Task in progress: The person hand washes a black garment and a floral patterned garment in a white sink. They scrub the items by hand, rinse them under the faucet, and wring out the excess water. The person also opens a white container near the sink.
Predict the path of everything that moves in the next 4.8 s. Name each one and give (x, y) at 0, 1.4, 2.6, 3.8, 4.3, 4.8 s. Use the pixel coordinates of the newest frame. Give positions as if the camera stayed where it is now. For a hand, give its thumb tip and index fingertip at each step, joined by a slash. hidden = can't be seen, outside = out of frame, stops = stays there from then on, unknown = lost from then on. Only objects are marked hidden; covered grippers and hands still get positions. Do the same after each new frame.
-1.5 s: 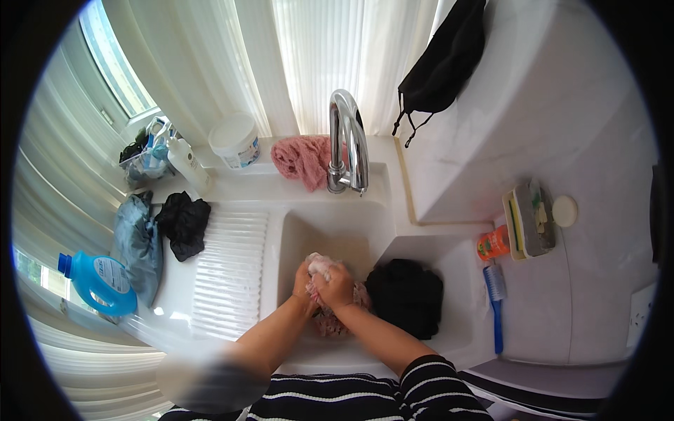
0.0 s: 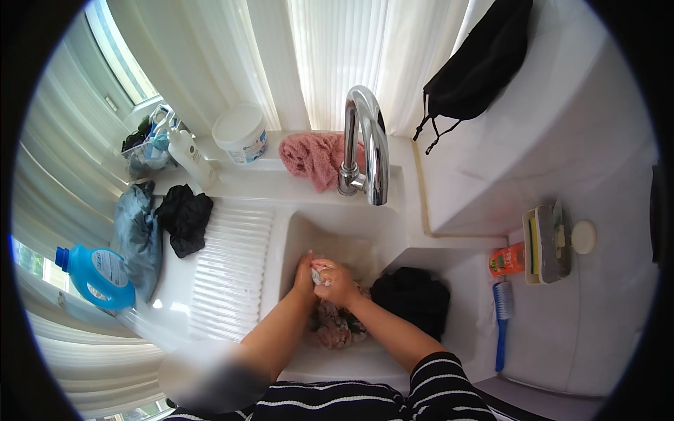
pink floral garment: (337, 318) (336, 308) (347, 295) (335, 309) (356, 312) (344, 310)
left hand: (313, 256)/(324, 256) (324, 260)/(335, 268) (317, 261)/(330, 267) (340, 294)/(343, 281) (334, 297)/(327, 286) (322, 295)/(317, 286)
right hand: (317, 287)/(323, 283) (339, 261)/(345, 266) (306, 294)/(315, 294) (348, 332)/(333, 319) (376, 302)/(387, 279) (354, 271)/(356, 262)

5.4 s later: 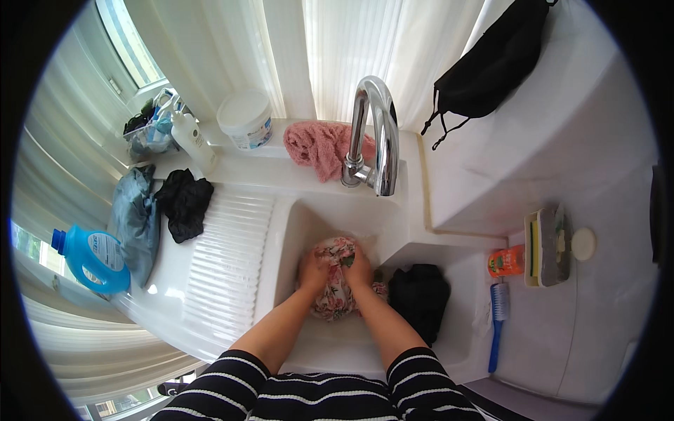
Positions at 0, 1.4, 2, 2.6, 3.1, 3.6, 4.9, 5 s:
pink floral garment: (336, 279) (338, 274) (332, 291) (329, 300) (335, 312) (336, 298) stops
left hand: (327, 257)/(317, 245) (328, 266)/(315, 250) (325, 261)/(312, 252) (303, 262)/(320, 261) (319, 258)/(333, 260) (314, 247)/(326, 250) (318, 253)/(331, 257) (325, 253)/(337, 259)
right hand: (342, 262)/(355, 243) (350, 272)/(364, 250) (335, 269)/(342, 249) (307, 291)/(312, 285) (318, 274)/(325, 275) (343, 246)/(350, 245) (326, 270)/(332, 271) (337, 262)/(342, 266)

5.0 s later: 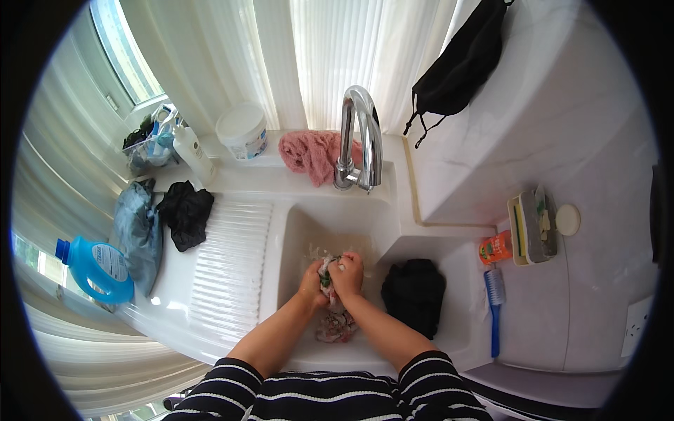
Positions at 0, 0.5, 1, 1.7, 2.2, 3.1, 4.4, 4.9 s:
pink floral garment: (332, 302) (340, 300) (334, 287) (341, 299) (334, 304) (337, 282) (335, 293) (330, 288)
left hand: (321, 255)/(333, 261) (312, 258)/(322, 265) (328, 272)/(315, 257) (329, 269)/(339, 267) (322, 262)/(332, 265) (313, 260)/(317, 258) (324, 277)/(323, 255) (314, 258)/(329, 257)
right hand: (334, 264)/(339, 267) (305, 282)/(312, 284) (327, 273)/(333, 252) (343, 283)/(335, 275) (328, 263)/(336, 263) (328, 216)/(339, 206) (338, 291)/(337, 267) (319, 288)/(331, 275)

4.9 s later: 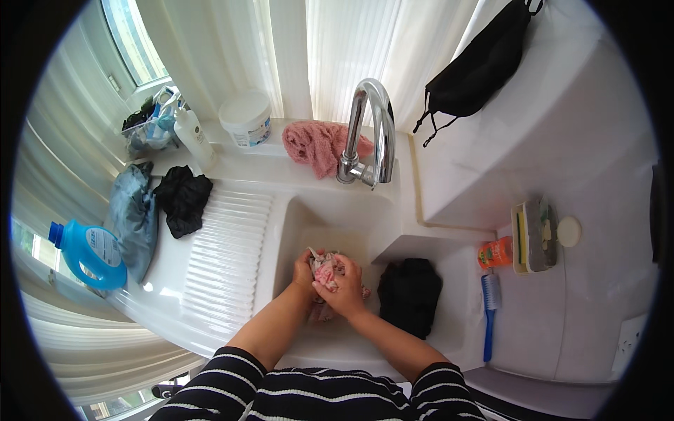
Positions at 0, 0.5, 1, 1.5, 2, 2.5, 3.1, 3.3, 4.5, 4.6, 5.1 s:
pink floral garment: (327, 282) (333, 275) (331, 280) (334, 275) (331, 274) (324, 289) (326, 291) (331, 284) (336, 266) (336, 276) (332, 296)
left hand: (313, 250)/(328, 250) (314, 250)/(328, 255) (327, 254)/(338, 256) (312, 242)/(312, 241) (326, 262)/(323, 245) (314, 242)/(331, 257) (319, 253)/(339, 263) (313, 252)/(328, 265) (334, 299)/(325, 297) (331, 311)/(328, 299) (325, 260)/(308, 248)
right hand: (317, 282)/(330, 269) (310, 281)/(316, 272) (332, 254)/(340, 254) (351, 249)/(361, 248) (335, 259)/(348, 241) (316, 272)/(313, 266) (331, 262)/(332, 266) (305, 286)/(312, 286) (343, 297)/(351, 297) (346, 298)/(349, 295) (340, 276)/(347, 254)

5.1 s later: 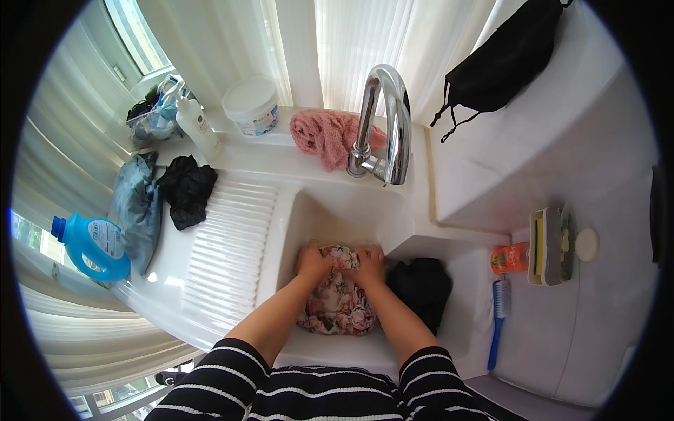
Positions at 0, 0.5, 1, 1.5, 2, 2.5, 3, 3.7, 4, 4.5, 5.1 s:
pink floral garment: (338, 292) (338, 282) (335, 289) (337, 273) (330, 291) (339, 280) (335, 281) (330, 283) (340, 273) stops
left hand: (332, 254)/(315, 241) (337, 248)/(349, 260) (327, 253)/(337, 259) (324, 243)/(318, 239) (325, 249)/(338, 257) (322, 245)/(326, 259) (323, 241)/(331, 246) (320, 240)/(327, 248) (329, 247)/(343, 245) (328, 246)/(334, 258) (328, 240)/(336, 242)
right hand: (347, 272)/(355, 248) (341, 265)/(348, 256) (322, 267)/(331, 264) (344, 237)/(356, 222) (315, 281)/(319, 272) (311, 273)/(318, 275) (346, 238)/(351, 243) (327, 271)/(320, 262) (350, 268)/(347, 250) (310, 272)/(318, 268) (355, 230)/(363, 237)

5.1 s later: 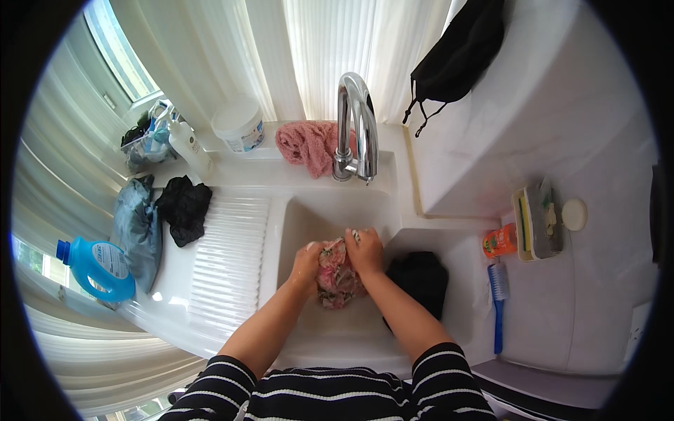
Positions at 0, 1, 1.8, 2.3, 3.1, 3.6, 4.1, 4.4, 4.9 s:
pink floral garment: (336, 274) (333, 279) (334, 276) (334, 283) (333, 278) (335, 287) (330, 287) (334, 282) (333, 281)
left hand: (323, 243)/(330, 245) (327, 286)/(317, 272) (316, 241)/(342, 248) (331, 255)/(342, 257) (324, 262)/(313, 249) (323, 255)/(330, 256) (321, 244)/(339, 250) (317, 245)/(332, 255) (322, 249)/(333, 252)
right hand: (347, 233)/(356, 239) (334, 288)/(333, 264) (331, 275)/(329, 260) (339, 255)/(342, 257) (331, 263)/(333, 246) (335, 278)/(336, 275) (337, 253)/(340, 255) (320, 264)/(321, 261) (333, 236)/(337, 237)

